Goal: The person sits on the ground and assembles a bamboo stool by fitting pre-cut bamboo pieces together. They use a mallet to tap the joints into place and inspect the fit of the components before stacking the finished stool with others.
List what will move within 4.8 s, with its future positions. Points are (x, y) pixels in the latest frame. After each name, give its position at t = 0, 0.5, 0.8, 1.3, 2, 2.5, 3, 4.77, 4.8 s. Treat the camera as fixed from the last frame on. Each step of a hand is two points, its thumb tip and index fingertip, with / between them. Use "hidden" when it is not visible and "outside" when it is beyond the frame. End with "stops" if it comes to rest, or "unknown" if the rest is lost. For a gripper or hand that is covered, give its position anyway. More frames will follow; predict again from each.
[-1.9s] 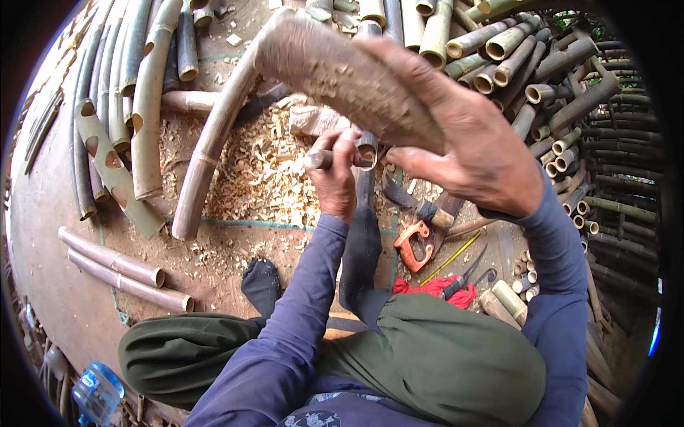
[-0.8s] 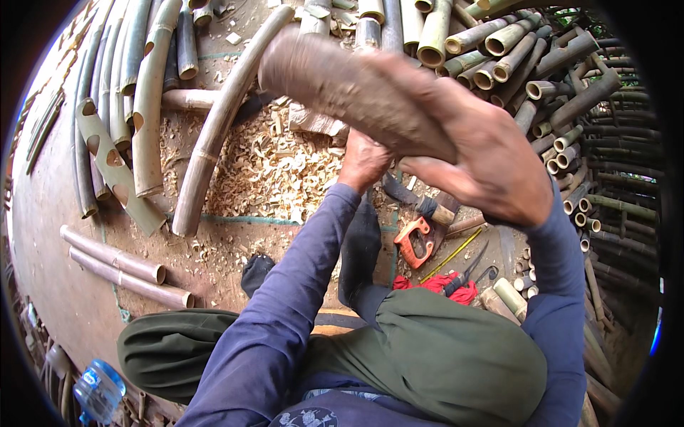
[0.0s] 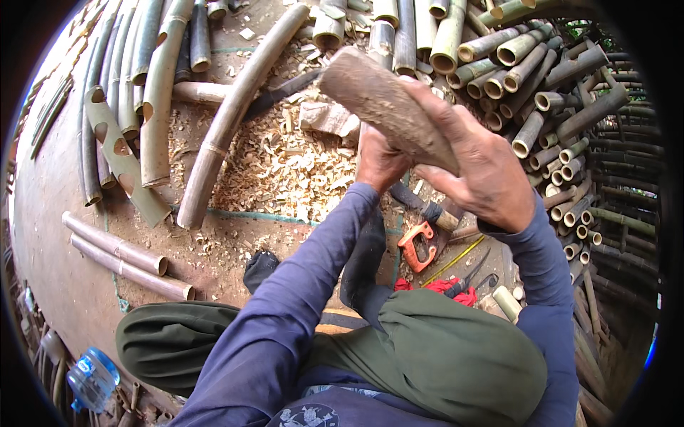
wooden mallet: (390, 109) (471, 114) (485, 182) (532, 250) (521, 221) (466, 92) (455, 75) (446, 125) (446, 125)
chisel: (342, 134) (328, 146) stops
brown bamboo pole with crosspiece: (230, 112) (240, 104) (262, 57) (428, 283) (416, 216) (421, 205) (410, 183) (266, 70) (265, 67)
curved knife: (421, 205) (421, 205) (421, 205) hidden hidden hidden hidden (416, 189) (413, 189)
left hand: (411, 126)/(410, 122) (234, 157)/(208, 136) (245, 172)/(222, 155) (444, 278)/(419, 243) (437, 253)/(413, 229) (433, 255)/(415, 232) (424, 251)/(400, 223) (246, 158)/(218, 133) (263, 150)/(235, 119)
right hand: (439, 175)/(424, 89) (465, 165)/(496, 95) (466, 216)/(499, 168) (503, 258)/(536, 223) (506, 244)/(544, 192) (492, 163)/(524, 61) (480, 140)/(504, 62) (415, 202)/(407, 204) (414, 202)/(406, 205)

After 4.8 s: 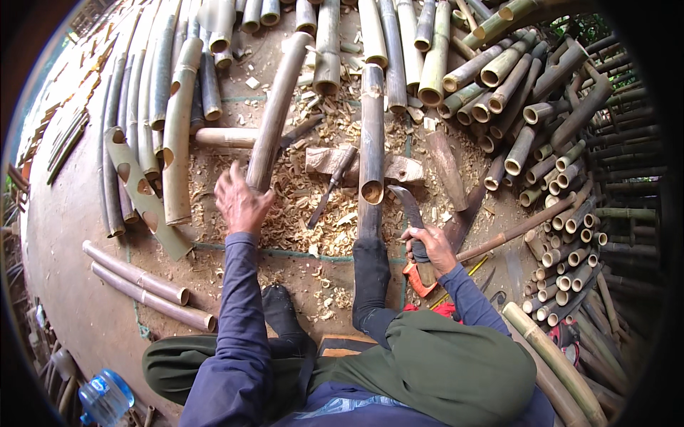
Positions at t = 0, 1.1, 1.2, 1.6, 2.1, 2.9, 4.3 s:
brown bamboo pole with crosspiece: (275, 117) (263, 151) stops
curved knife: (415, 220) (379, 187) (373, 188) (372, 191) (405, 270) (349, 232) (378, 196)
left hand: (278, 193)/(252, 165) (416, 181)/(418, 138) (410, 181)/(408, 134) (409, 186)/(391, 140) (397, 253)/(429, 216) (320, 237)/(316, 221) (352, 197)/(348, 193)
right hand: (415, 232)/(408, 235) (420, 178)/(419, 163) (415, 175)/(412, 160) (406, 183)/(405, 173) (385, 253)/(385, 229) (372, 214)/(353, 219) (376, 193)/(359, 192)

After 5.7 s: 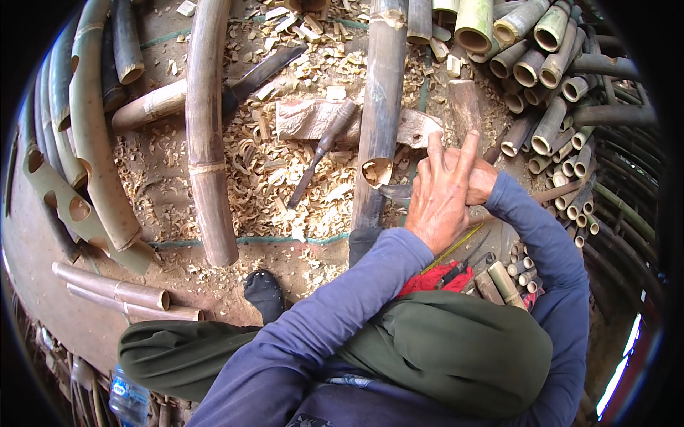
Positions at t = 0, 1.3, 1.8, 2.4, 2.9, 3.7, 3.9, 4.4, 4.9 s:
wooden mallet: (466, 112) (466, 112) (466, 112) (469, 122) (498, 164) (563, 278) hidden hidden (649, 263)
brown bamboo pole with crosspiece: (204, 123) (204, 123) (204, 123) (203, 110) (492, 228) (455, 219) (458, 217) (448, 228) (437, 208)
curved knife: (400, 193) (316, 213) (448, 237) (409, 216) stops
left hand: (453, 199)/(467, 134) (288, 246)/(280, 233) (319, 207)/(269, 172) (265, 240)/(225, 220) (447, 328)/(434, 289) (444, 312)/(433, 277) (446, 308)/(433, 274) (440, 322)/(423, 270) (436, 303)/(420, 260)
right hand: (437, 193)/(427, 180) (352, 189)/(330, 200) (434, 212)/(437, 227) (442, 153)/(473, 139) (500, 185)/(482, 170) (534, 300)/(551, 254) (569, 308)/(609, 292) (562, 292)/(613, 289) (538, 253)/(593, 242)

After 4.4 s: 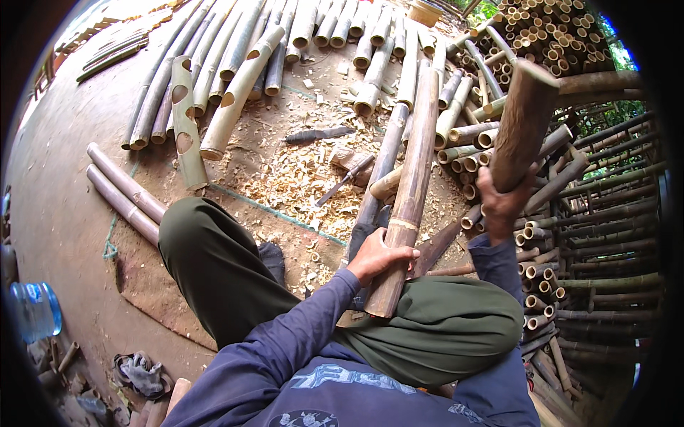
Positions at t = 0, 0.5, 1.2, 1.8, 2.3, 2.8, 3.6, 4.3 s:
wooden mallet: (523, 123) (493, 124) (447, 186) (442, 231) (437, 263) stops
chisel: (346, 179) (346, 179) (346, 179) (346, 179) (346, 179) (346, 179) (343, 162) (264, 172)
brown bamboo pole with crosspiece: (413, 187) (407, 188) (398, 177) (398, 113) (395, 56) (383, 64) (369, 69) (369, 69)
dark gray bamboo pole: (381, 176) (381, 176) (374, 139) (366, 101) (340, 38) (330, 36) (326, 43) (326, 43)
curved knife: (390, 243) (390, 243) (390, 243) (390, 243) (390, 243) (381, 240) (444, 216) (441, 208)
straight dark machete: (318, 135) (318, 135) (318, 135) (318, 135) (318, 135) (318, 135) (318, 135) (281, 154)
notched wooden block: (355, 164) (355, 164) (355, 164) (355, 164) (355, 164) (355, 164) (355, 164) (371, 174)
left hand: (416, 252)/(401, 237) (411, 253)/(398, 238) (388, 243)/(381, 238) (379, 199)/(361, 177) (352, 89)/(335, 68) (351, 84)/(351, 65) (324, 170)/(325, 163) (262, 188)/(249, 185)
right hand: (473, 173)/(498, 155) (459, 177)/(482, 158) (432, 226)/(452, 207) (402, 291)/(415, 293) (398, 302)/(412, 301) (371, 268)/(386, 259) (430, 222)/(442, 225) (380, 214)/(397, 201)

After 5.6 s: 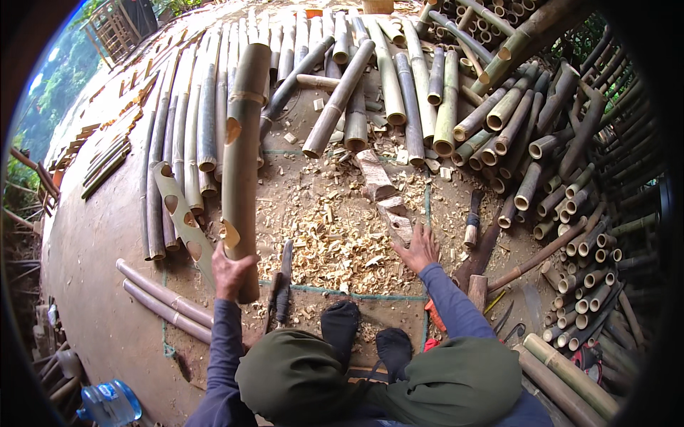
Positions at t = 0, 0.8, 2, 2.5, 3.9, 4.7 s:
brown bamboo pole with crosspiece: (339, 98) (339, 98) (339, 98) (339, 98) (365, 82) (320, 38)
dark gray bamboo pole: (291, 83) (291, 83) (291, 83) (291, 83) (312, 88) (387, 18)
notched wooden block: (386, 197) (407, 204) (414, 214) stops
pale green bamboo pole with two holes: (242, 171) (389, 201) (381, 206) stops
left hand: (259, 255)/(242, 240) (322, 244)/(316, 213) (315, 244)/(305, 220) (312, 244)/(301, 219) (285, 365)/(296, 347) outside
right hand: (399, 246)/(422, 226) (407, 239)/(427, 225) outside (415, 413)/(416, 417) (344, 129)/(343, 131) (393, 192)/(443, 135)

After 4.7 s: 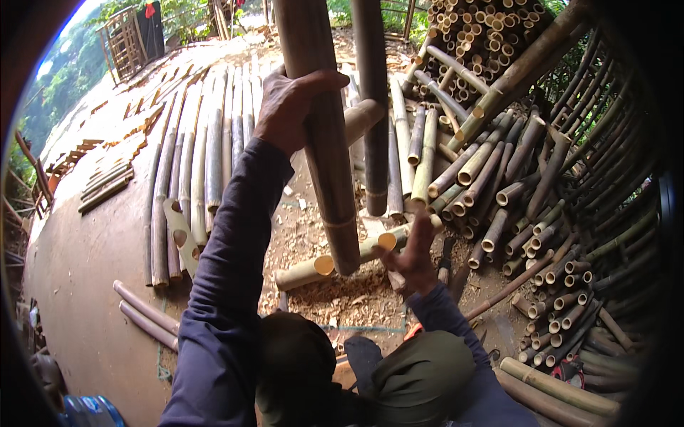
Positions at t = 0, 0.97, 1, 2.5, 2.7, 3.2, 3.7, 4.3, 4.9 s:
wooden mallet: hidden hidden hidden (421, 291) (363, 276) (371, 260) (428, 263) (507, 138) outside
brown bamboo pole with crosspiece: (326, 133) (266, 195) (265, 197) (234, 185) (230, 186) (246, 179) (257, 170) (254, 175) (269, 179)
dark gray bamboo pole: (373, 107) (425, 147) (423, 147) (399, 151) (405, 152) (410, 147) (427, 137) (422, 147) (432, 149)
left hand: (337, 81)/(329, 75) (289, 213)/(280, 176) (289, 213)/(280, 177) (223, 156)/(217, 113) (228, 156)/(221, 113) (249, 151)/(238, 107) (279, 155)/(261, 106) (278, 163)/(261, 115) (298, 168)/(282, 139)
right hand: (370, 246)/(408, 202) (377, 234)/(382, 217) (376, 234)/(381, 217) (407, 339)/(424, 320) (371, 305)/(383, 290) (369, 294)/(380, 279) (405, 295)/(414, 283) (523, 181)/(521, 141) (556, 60)/outside

